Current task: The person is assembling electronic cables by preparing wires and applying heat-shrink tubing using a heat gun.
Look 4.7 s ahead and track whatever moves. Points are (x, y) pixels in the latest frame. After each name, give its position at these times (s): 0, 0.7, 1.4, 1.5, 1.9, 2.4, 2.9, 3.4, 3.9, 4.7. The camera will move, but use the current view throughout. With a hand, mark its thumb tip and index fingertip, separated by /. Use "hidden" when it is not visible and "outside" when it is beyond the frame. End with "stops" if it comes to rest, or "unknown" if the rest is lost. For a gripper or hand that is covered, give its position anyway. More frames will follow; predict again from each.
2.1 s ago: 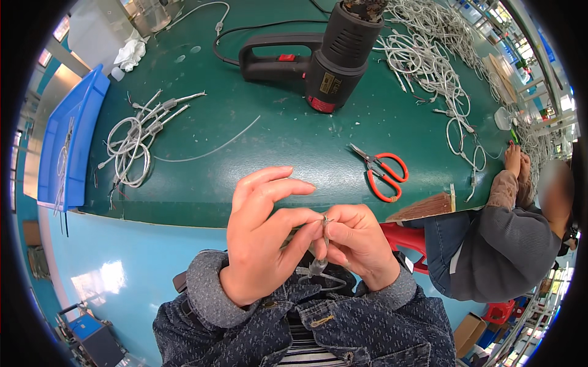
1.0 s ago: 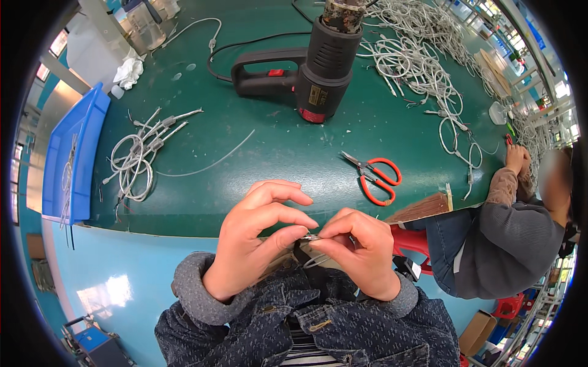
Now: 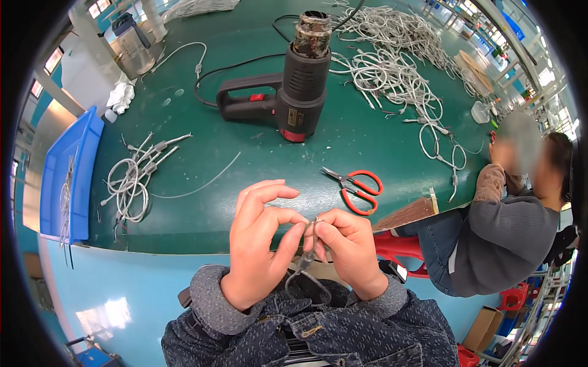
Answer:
grey cable with inline module: (306, 261) (312, 260) (303, 254) (302, 255) (249, 251) (258, 226) (253, 227) (255, 256) (254, 254) (258, 250)
red-handled scissors: (353, 188) (353, 188) (353, 188) (353, 188) (353, 188) (353, 188) (343, 184) (334, 223) (306, 229) (294, 227)
short clear heat-shrink tube: hidden hidden hidden hidden (269, 204) (270, 216) (279, 214) (284, 212) (281, 205) (278, 203)
left hand: (299, 229)/(297, 222) (297, 229)/(293, 227) (296, 230)/(295, 217) (297, 231)/(299, 215) (244, 240)/(249, 238) (271, 222)/(271, 212) (275, 216)/(274, 212) (276, 211)/(282, 213) (271, 204)/(277, 205) (270, 203)/(273, 204)
right hand: (315, 225)/(309, 234) (309, 227)/(308, 233) (311, 212)/(302, 226) (305, 214)/(296, 226) (281, 215)/(288, 217) (282, 219)/(284, 213) (357, 197)/(348, 179) (329, 216)/(324, 190) (302, 238)/(303, 212) (290, 236)/(294, 212)

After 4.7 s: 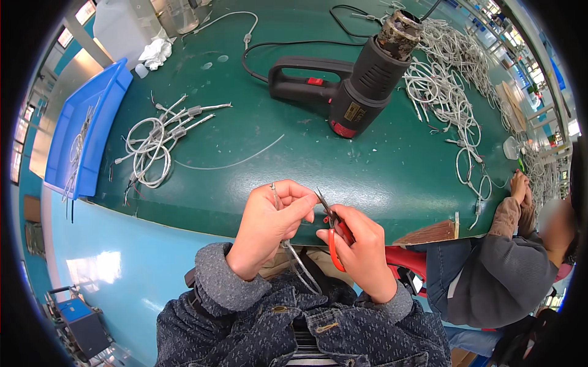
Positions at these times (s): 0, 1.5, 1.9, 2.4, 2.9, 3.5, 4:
grey cable with inline module: (288, 244) (254, 217) (269, 233) (279, 224) (288, 230) stops
red-handled scissors: (334, 228) (398, 182) stops
short clear heat-shrink tube: (321, 199) (291, 143) stops
left hand: (311, 197)/(312, 198) (280, 152)/(274, 141) (275, 181)/(285, 182) (292, 214)/(298, 206) (305, 218)/(306, 210) (307, 218)/(308, 208) (305, 223)/(310, 212)
right hand: (320, 234)/(331, 210) (328, 169)/(330, 161) (335, 182)/(334, 179) (325, 204)/(323, 194) (329, 203)/(324, 204) (329, 201)/(325, 206) (325, 210)/(323, 206)

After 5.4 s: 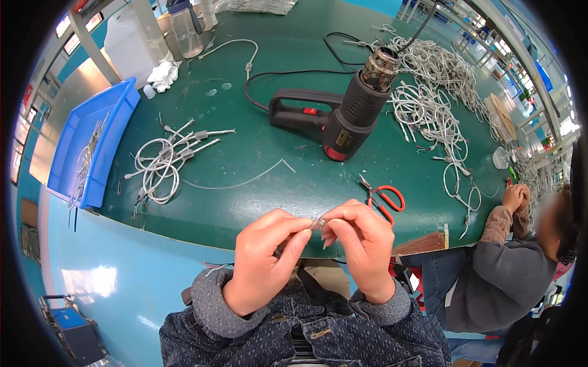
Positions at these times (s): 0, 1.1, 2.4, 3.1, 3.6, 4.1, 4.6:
grey cable with inline module: (288, 242) (291, 242) (302, 238) (282, 164) (303, 55) (324, 66) (321, 67)
red-handled scissors: (380, 197) (380, 197) (380, 197) (369, 203) (430, 168) (444, 112) (429, 106)
left hand: (306, 235)/(311, 223) (313, 232)/(321, 218) (319, 230)/(324, 219) (296, 121)/(311, 88) (330, 47)/(330, 41) (347, 61)/(353, 53) (346, 62)/(349, 52)
right hand: (330, 221)/(329, 221) (356, 205)/(348, 204) (343, 188)/(328, 200) (384, 216)/(377, 193) (425, 182)/(421, 138) (447, 116)/(441, 80) (440, 117)/(433, 78)

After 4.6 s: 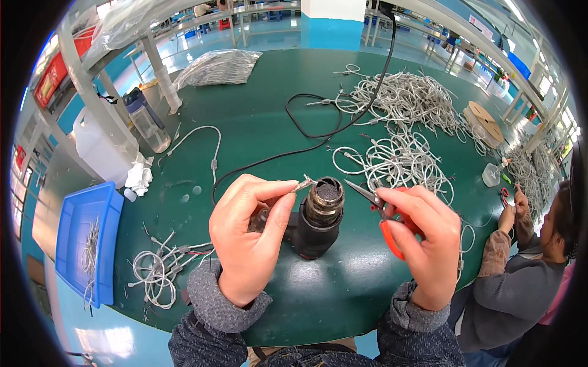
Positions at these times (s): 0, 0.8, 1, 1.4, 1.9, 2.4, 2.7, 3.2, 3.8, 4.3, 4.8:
grey cable with inline module: (260, 217) (263, 217) (265, 216) (266, 217) (268, 218) (269, 238) (270, 240) (271, 242) (274, 244) (273, 248) (270, 248)
red-handled scissors: (388, 216) (358, 265) (362, 265) (363, 263) (363, 261) (352, 271) (354, 266) (353, 264) (357, 259) stops
left hand: (286, 198)/(287, 187) (286, 198)/(288, 188) (287, 199)/(290, 189) (290, 200)/(292, 190) (291, 201)/(295, 191) (297, 224)/(298, 207) unknown
right hand: (402, 225)/(389, 188) (354, 271)/(327, 250) (358, 272)/(332, 252) (358, 269)/(331, 249) (360, 269)/(333, 251) (343, 282)/(323, 253) (341, 276)/(321, 250) (342, 271)/(322, 247) (350, 268)/(344, 234) stops

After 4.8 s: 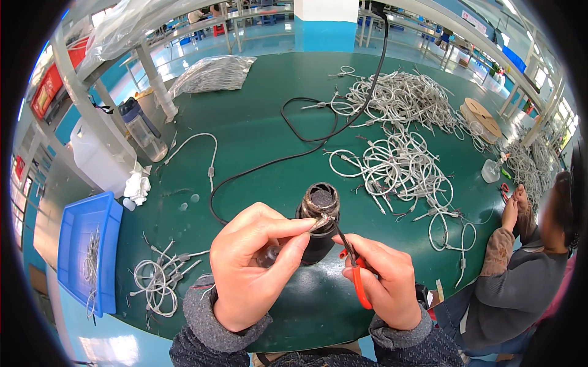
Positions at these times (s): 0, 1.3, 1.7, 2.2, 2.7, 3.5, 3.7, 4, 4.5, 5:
grey cable with inline module: (266, 257) (270, 292) (275, 302) (277, 301) (274, 299) (283, 304) (271, 302) stops
red-handled scissors: (355, 266) (366, 277) (363, 279) (358, 282) (352, 286) stops
left hand: (297, 237)/(305, 224) (302, 281)/(304, 274) (306, 292)/(307, 285) (305, 293)/(308, 286) (300, 294)/(302, 286) (307, 295)/(309, 287) (299, 292)/(302, 285) (300, 291)/(301, 285) (301, 295)/(302, 287) (297, 289)/(299, 282)
right hand: (349, 272)/(339, 236) (370, 280)/(367, 268) (326, 290)/(333, 284) (328, 288)/(328, 286) (329, 288)/(333, 281) (325, 286)/(325, 284) (329, 282)/(331, 277) (325, 285)/(327, 280) (323, 283)/(325, 283) (330, 281)/(329, 274)

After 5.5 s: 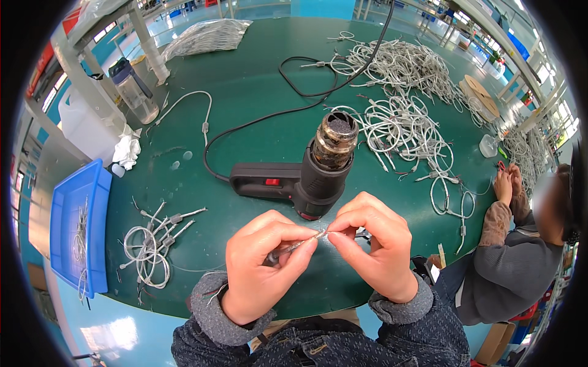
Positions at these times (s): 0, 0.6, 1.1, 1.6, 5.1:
grey cable with inline module: (274, 257) (274, 256) (272, 257) (273, 257) (263, 161)
left hand: (306, 246)/(308, 236) (305, 245)/(307, 235) (305, 245)/(305, 235) (307, 246)/(308, 236) (297, 137)/(306, 122)
right hand: (332, 235)/(333, 230) (333, 232)/(334, 229) (333, 236)/(331, 228) (334, 236)/(331, 231) (364, 234)/(367, 218)

